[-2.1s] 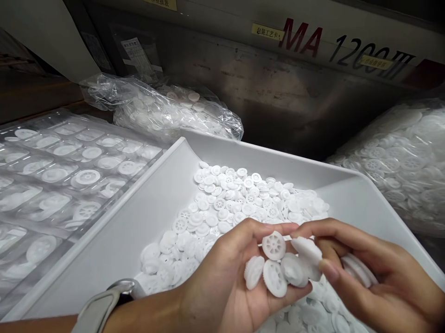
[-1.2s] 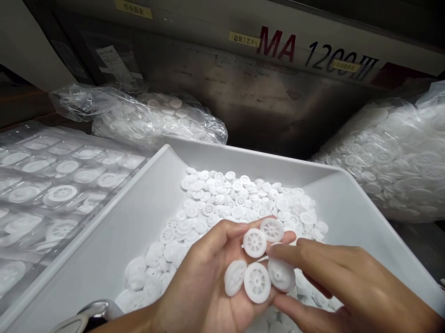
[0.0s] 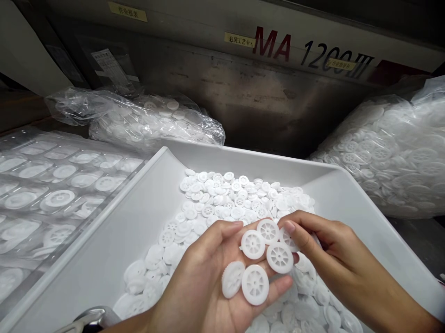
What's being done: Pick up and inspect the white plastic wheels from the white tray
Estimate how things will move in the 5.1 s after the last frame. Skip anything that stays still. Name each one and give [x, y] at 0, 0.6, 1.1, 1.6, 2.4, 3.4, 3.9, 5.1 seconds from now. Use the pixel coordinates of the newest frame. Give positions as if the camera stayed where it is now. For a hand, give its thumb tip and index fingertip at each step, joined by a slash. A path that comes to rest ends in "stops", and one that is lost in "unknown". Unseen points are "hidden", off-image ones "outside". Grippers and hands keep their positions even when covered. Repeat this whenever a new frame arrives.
handful of white plastic wheels: [260, 260] [256, 253] [253, 251] [250, 252] [253, 251] [254, 247] [255, 247] [260, 256]
small stack of white plastic wheels: [317, 242] [313, 246] [311, 249] hidden hidden [322, 246] [321, 244] [314, 246]
left hand: [249, 219]/[285, 221] [245, 215]/[275, 214] [246, 219]/[281, 214] [244, 216]/[276, 216] [241, 216]/[270, 216] [244, 211]/[282, 206] [261, 244]/[277, 208] [268, 271]/[285, 220]
right hand: [284, 228]/[280, 246] [284, 231]/[278, 236] [280, 266]/[272, 236] [278, 271]/[266, 249] [296, 273]/[284, 276] [291, 256]/[280, 233] [289, 249]/[280, 228] [277, 267]/[268, 220]

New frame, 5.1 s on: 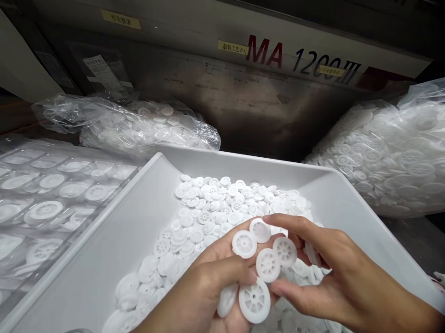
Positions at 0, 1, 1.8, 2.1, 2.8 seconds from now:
handful of white plastic wheels: [257, 265] [255, 263] [256, 263] [255, 264] [260, 316]
left hand: [266, 282]/[282, 227] [261, 259]/[278, 217] [251, 238]/[279, 227] [247, 227]/[284, 224] [254, 254]/[280, 276]
right hand: [276, 276]/[265, 228] [290, 270]/[283, 246] [294, 268]/[295, 254] [295, 266]/[294, 256] [270, 305]/[246, 302]

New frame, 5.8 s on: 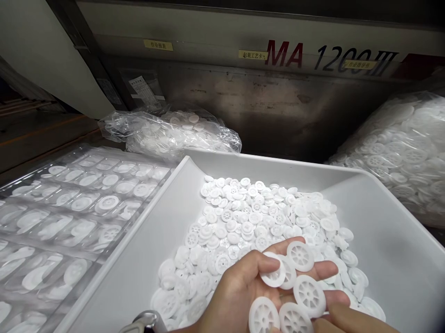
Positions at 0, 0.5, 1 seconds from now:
handful of white plastic wheels: [290, 290] [290, 285] [285, 269]
left hand: [278, 260]/[297, 245] [273, 256]/[294, 246] [276, 244]/[295, 230]

